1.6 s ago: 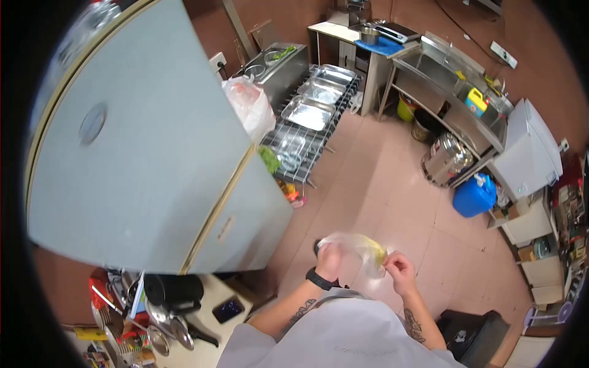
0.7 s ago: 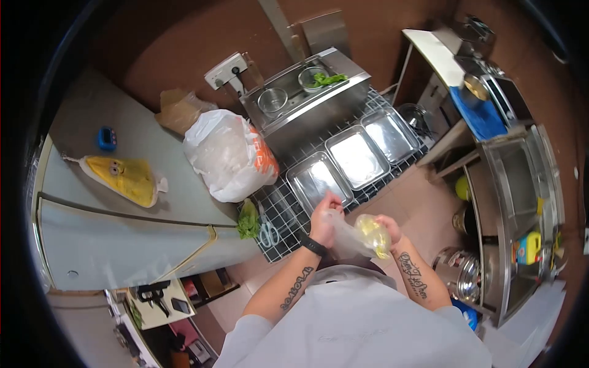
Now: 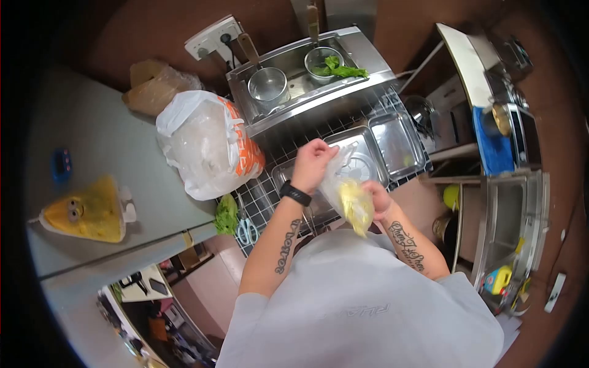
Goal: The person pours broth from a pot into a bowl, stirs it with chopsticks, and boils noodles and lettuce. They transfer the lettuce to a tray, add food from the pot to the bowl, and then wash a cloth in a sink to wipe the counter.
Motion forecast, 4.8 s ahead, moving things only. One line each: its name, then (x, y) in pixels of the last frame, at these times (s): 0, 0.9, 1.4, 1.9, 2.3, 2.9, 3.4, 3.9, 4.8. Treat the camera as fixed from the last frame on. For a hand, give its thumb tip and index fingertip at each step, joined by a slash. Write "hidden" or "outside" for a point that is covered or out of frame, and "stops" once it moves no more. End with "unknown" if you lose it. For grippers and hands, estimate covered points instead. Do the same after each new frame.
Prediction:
clear plastic bag: (346, 191) (331, 118) (278, 77) (244, 67) (255, 43) (283, 58) (263, 70) (264, 34) hidden
bundle of yellow noodles: (355, 205) (315, 124) (268, 78) (258, 85) (258, 63) (268, 64) (263, 71) (274, 93) (274, 93)
left hand: (334, 150)/(332, 154) (369, 160)/(366, 154) (311, 109)/(298, 99) (242, 98)/(229, 95) (259, 74)/(243, 65) (260, 70)/(248, 64) (240, 51)/(240, 52) (248, 58)/(238, 46) (230, 137)/(231, 135)
right hand: (366, 184)/(342, 187) (340, 117)/(328, 110) (277, 62)/(288, 55) (252, 32)/(260, 33) (266, 17)/(265, 12) (277, 54)/(276, 52) (269, 72)/(269, 56) (268, 30)/(265, 25) (298, 209)/(304, 192)

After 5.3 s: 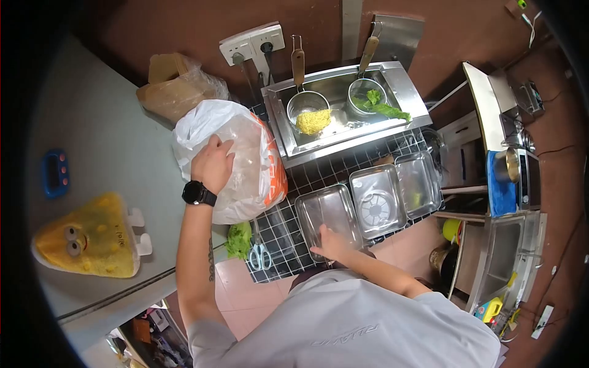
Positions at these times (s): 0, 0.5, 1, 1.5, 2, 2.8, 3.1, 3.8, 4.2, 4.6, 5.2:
metal tongs: (317, 224) (348, 225) (437, 143) (405, 80) (380, 95) (407, 71) (391, 89) (408, 69) (385, 88) (396, 80) (411, 88)
green lettuce leaf: (390, 110) (390, 110) (390, 110) (384, 93) (369, 102) (375, 82) (364, 89) (381, 84) (370, 101) (374, 95) (377, 92)
left hand: (231, 158)/(230, 147) (313, 117)/(312, 106) (334, 221)/(331, 214) (306, 296)/(305, 296) (314, 301)/(314, 300) (312, 295)/(313, 295) (310, 294)/(311, 292) (310, 295)/(312, 295) (311, 291)/(311, 292) (315, 296)/(316, 296) (310, 277)/(307, 274)
right hand: (317, 246)/(325, 232) (353, 252)/(357, 236) (460, 170)/(460, 148) (427, 78)/(422, 78) (389, 92)/(388, 93) (435, 62)/(436, 64) (414, 76)/(410, 76) (440, 60)/(439, 59) (405, 78)/(397, 74) (422, 71)/(416, 69) (442, 93)/(439, 92)

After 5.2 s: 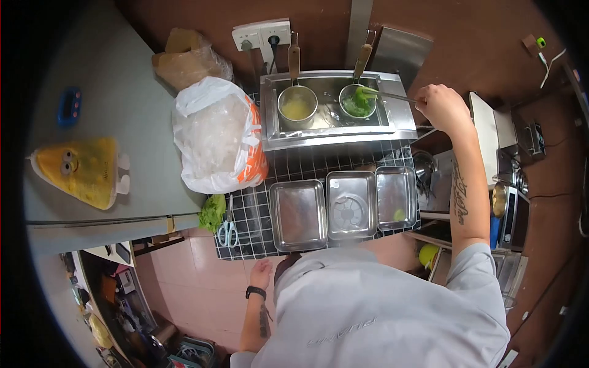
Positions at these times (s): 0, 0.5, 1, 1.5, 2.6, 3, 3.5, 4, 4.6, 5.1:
metal tongs: (395, 97) (399, 109) (334, 197) (327, 208) (315, 207) (346, 211) (372, 210) (377, 213) (391, 109) (371, 92)
green lettuce leaf: (363, 97) (360, 104) (295, 196) (290, 213) (293, 213) (314, 202) (351, 209) (355, 207) stops
left hand: (270, 263)/(269, 261) (283, 241)/(277, 236) (263, 268)/(262, 266) (270, 274)/(269, 272) (269, 274)/(268, 273) (264, 267)/(264, 267) (263, 261)/(262, 260) (268, 268)/(267, 266) (271, 264)/(270, 264) (268, 277)/(267, 277)
right hand: (422, 104)/(421, 104) (427, 121)/(426, 118) (365, 198)/(362, 192) (347, 210)/(349, 205) (332, 207)/(331, 206) (372, 221)/(371, 216) (392, 216)/(393, 218) (391, 219)/(394, 218) (414, 111)/(414, 112) (388, 85)/(386, 85)

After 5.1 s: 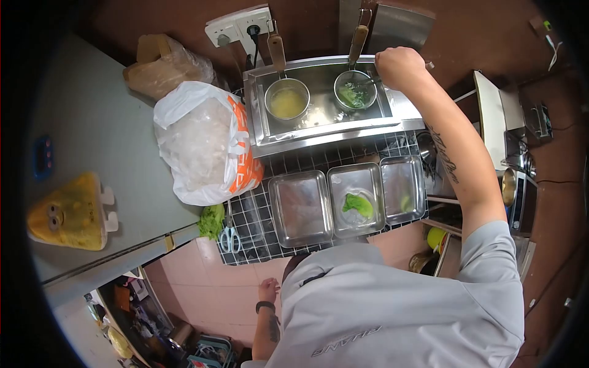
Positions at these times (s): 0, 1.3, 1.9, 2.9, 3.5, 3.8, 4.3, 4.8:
metal tongs: (371, 81) (376, 91) (395, 96) (389, 218) (378, 224) (373, 153) (284, 105) (289, 98)
green lettuce leaf: (352, 95) (352, 90) (364, 83) (364, 202) (358, 208) stops
left hand: (275, 279)/(274, 279) (277, 272)/(277, 271) (270, 264)/(269, 264) (268, 264)/(269, 263) (268, 270)/(269, 268) (271, 267)/(271, 265) (272, 289)/(273, 288) (264, 282)/(265, 281)
right hand: (390, 72)/(387, 72) (396, 90)/(395, 92) (417, 110)/(416, 106) (405, 228)/(406, 224) (394, 235)/(396, 229) (403, 185)/(404, 169) (296, 98)/(299, 97) (302, 92)/(305, 92)

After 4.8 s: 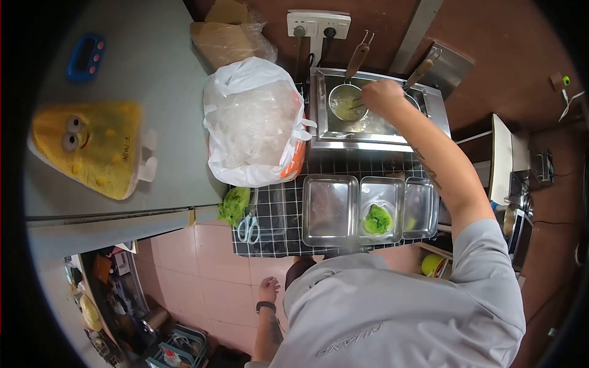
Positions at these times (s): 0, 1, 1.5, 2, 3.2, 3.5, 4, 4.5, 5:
metal tongs: (358, 102) (377, 84) (360, 102) (380, 84) (354, 113) (375, 88) (377, 86) (366, 93) (370, 98)
left hand: (274, 279)/(273, 278) (275, 271)/(275, 270) (279, 283)/(279, 282) (275, 267)/(274, 266) (279, 280)/(278, 279) (277, 281)/(277, 281) (274, 265)/(273, 264) (280, 279)/(280, 278) (273, 266)/(272, 264)
right hand: (372, 101)/(372, 101) (413, 92)/(409, 90) (391, 97)/(392, 99) (418, 96)/(416, 95) (371, 108)/(371, 109) (414, 88)/(407, 85) (416, 91)/(415, 91) (400, 91)/(397, 90) (401, 97)/(401, 98)

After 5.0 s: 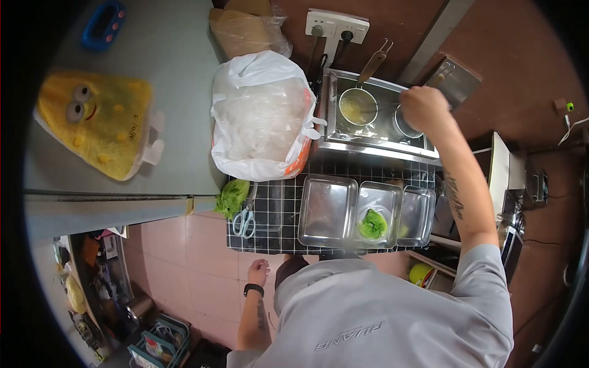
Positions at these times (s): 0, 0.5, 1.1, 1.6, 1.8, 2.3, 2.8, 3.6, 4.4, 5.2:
bundle of yellow noodles: (354, 109) (359, 101) (352, 110) (366, 95) (355, 108) (361, 103) (357, 110) stops
metal tongs: (382, 105) (407, 85) (364, 114) (429, 75) (388, 92) (405, 91) (384, 113) (424, 227) (424, 223) hidden
left hand: (265, 262)/(265, 261) (266, 278)/(266, 278) (266, 269)/(265, 267) (263, 269)/(262, 269) (263, 262)/(262, 261) (265, 275)/(265, 274) (258, 258)/(257, 257) (290, 266)/(292, 265) (296, 312)/(293, 311) (243, 341)/(245, 340)
right hand: (412, 108)/(412, 108) (453, 96)/(447, 93) (379, 112)/(380, 114) (473, 87)/(468, 86) (420, 99)/(419, 99) (446, 102)/(442, 102) (413, 125)/(412, 127) (414, 248)/(419, 247) (378, 218)/(375, 214) (217, 299)/(221, 295)

